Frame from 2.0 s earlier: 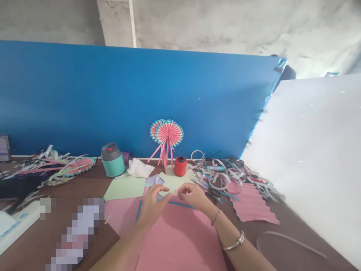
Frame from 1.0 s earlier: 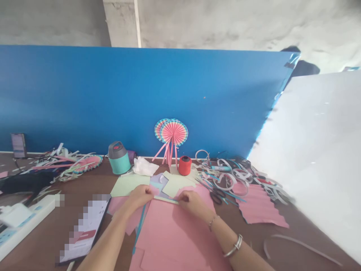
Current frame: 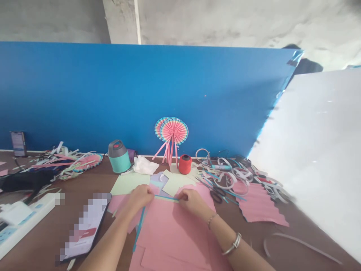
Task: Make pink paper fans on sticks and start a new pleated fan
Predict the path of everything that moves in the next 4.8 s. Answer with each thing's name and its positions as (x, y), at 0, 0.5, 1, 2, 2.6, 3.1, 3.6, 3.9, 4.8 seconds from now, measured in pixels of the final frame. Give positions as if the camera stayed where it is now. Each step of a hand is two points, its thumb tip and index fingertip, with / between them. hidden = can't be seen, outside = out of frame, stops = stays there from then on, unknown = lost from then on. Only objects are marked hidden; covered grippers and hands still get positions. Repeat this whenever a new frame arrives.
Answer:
left hand: (149, 198)/(149, 200) (148, 197)/(150, 200) (148, 196)/(150, 200) (167, 218)/(174, 207) (169, 215)/(173, 198) (175, 216)/(174, 199) (173, 217)/(174, 199) (174, 216)/(174, 199) (180, 216)/(185, 206)
right hand: (185, 204)/(177, 202) (184, 204)/(177, 202) (186, 205)/(177, 200) (184, 204)/(177, 200) (186, 204)/(179, 199) (187, 201)/(185, 198) (190, 202)/(188, 199) (194, 204)/(193, 201) (198, 186)/(195, 187)

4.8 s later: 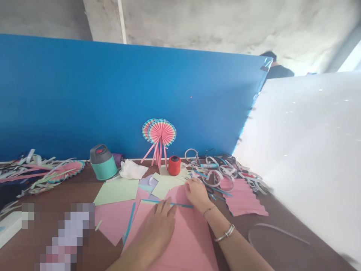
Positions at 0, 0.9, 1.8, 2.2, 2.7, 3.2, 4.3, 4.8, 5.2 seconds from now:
pale green paper strip: (152, 202) (152, 202) (152, 202) (147, 211) (145, 206) stops
pale green paper strip: hidden hidden hidden (184, 166) (173, 191) (173, 198) (180, 201) stops
left hand: (171, 218)/(176, 207) (171, 219)/(177, 212) (171, 221)/(178, 220) (170, 221)/(176, 222) (172, 204)/(174, 201) (167, 199)/(170, 207) (171, 213)/(176, 212) stops
right hand: (187, 186)/(186, 187) (184, 176)/(182, 175) (184, 175)/(183, 178) (186, 161)/(182, 163) (179, 182)/(175, 183) (191, 181)/(190, 173) (189, 198)/(193, 203) (190, 198)/(197, 203) (193, 200)/(196, 204)

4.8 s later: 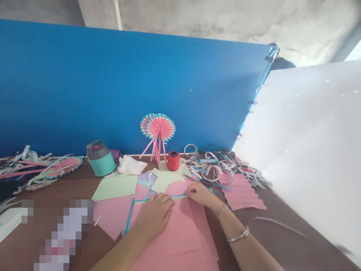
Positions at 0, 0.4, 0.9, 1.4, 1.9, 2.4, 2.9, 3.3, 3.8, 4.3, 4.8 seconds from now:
pink paper sheet with blue border: (172, 226) (172, 226) (172, 226) (172, 226) (172, 226) (172, 226) (174, 228) (173, 226) (168, 224) (167, 224) (163, 219)
pale green paper strip: (144, 202) (144, 202) (144, 202) (144, 202) (144, 202) (144, 202) (144, 201) (143, 201) (136, 201) (135, 201) (132, 203)
pale green paper strip: (179, 196) (180, 198) (181, 199) (181, 199) (181, 199) (182, 199) (180, 199) (179, 196) (175, 195) (175, 193) (169, 189)
left hand: (170, 208)/(175, 209) (171, 207)/(175, 208) (172, 208)/(178, 204) (173, 209)/(180, 203) (173, 209)/(178, 204) (173, 209)/(178, 205) (173, 210)/(179, 204) (170, 209)/(176, 197) (167, 196)/(169, 199) (168, 195)/(171, 198) (163, 192)/(165, 197)
right hand: (190, 193)/(196, 198) (192, 195)/(195, 199) (192, 195)/(195, 200) (193, 197)/(195, 201) (195, 197)/(195, 201) (193, 197)/(192, 198) (187, 193)/(190, 198) (187, 197)/(187, 198) (181, 195)/(182, 196) (182, 193)/(182, 197) (190, 179)/(189, 184)

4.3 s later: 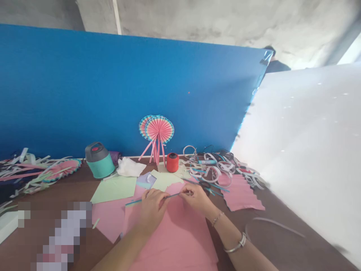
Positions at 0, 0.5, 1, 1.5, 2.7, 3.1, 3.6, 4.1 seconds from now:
pink paper sheet with blue border: (166, 226) (162, 221) (165, 224) (165, 224) (163, 228) (163, 228) (166, 220) (176, 179)
pale green paper strip: (134, 203) (131, 205) (134, 204) (135, 204) (146, 206) (146, 206) (148, 197) hidden
pale green paper strip: (174, 195) (168, 191) (173, 196) (173, 197) (171, 194) (170, 194) (174, 187) hidden
lavender paper sheet: (145, 182) (145, 182) (145, 182) (145, 182) (150, 179) (150, 180) (155, 169) hidden
left hand: (167, 197)/(170, 199) (162, 194)/(164, 199) (165, 196)/(169, 196) (167, 197)/(170, 199) (150, 180)/(151, 178) (152, 175)/(150, 169) (155, 173)/(155, 170) unknown
right hand: (181, 194)/(181, 198) (189, 181)/(188, 186) (193, 180)/(188, 178) unknown

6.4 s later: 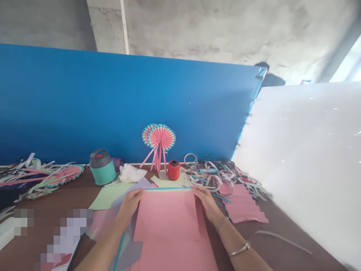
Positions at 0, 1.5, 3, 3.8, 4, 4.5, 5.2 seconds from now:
pink paper sheet with blue border: (167, 215) (169, 228) (168, 228) (169, 228) stops
pale green paper strip: (157, 190) (159, 202) (159, 202) (162, 203) (166, 203) hidden hidden
pale green paper strip: (182, 190) (184, 202) stops
left hand: (146, 189)/(148, 197) (150, 201)/(153, 198) (148, 199)/(152, 198) (154, 201)/(158, 201) (163, 212)/(169, 208) (167, 217)/(172, 216) (167, 219)/(171, 219)
right hand: (191, 191)/(191, 193) (199, 195)/(193, 193) (198, 195)/(193, 195) (198, 195)/(193, 195) (198, 195)/(192, 195) stops

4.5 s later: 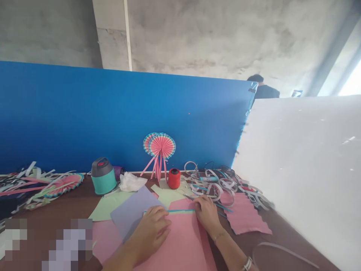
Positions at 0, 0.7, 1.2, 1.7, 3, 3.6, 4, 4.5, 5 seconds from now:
pink paper sheet with blue border: (174, 241) (172, 242) (173, 242) (175, 232) (176, 231) (173, 231) (171, 203) (180, 232) (175, 249)
pale green paper strip: hidden hidden hidden hidden (153, 209) (160, 208) (171, 229) (194, 270) outside
pale green paper strip: (184, 212) (184, 212) (184, 211) hidden (177, 205) (176, 201) (170, 217) (159, 245) (151, 268)
left hand: (168, 228)/(173, 228) (168, 230)/(172, 231) (168, 232)/(173, 228) (173, 266)/(172, 215) (174, 246)/(175, 239) (151, 218)/(156, 202) (152, 201)/(153, 205) (149, 198)/(160, 202) (161, 213)/(161, 208)
right hand: (199, 205)/(194, 204) (200, 208)/(193, 204) (198, 200)/(194, 203) (189, 198)/(181, 195) (197, 205)/(191, 189) (196, 204)/(190, 202) (192, 196)/(194, 188) (191, 218)/(182, 208) (189, 229)/(172, 219)

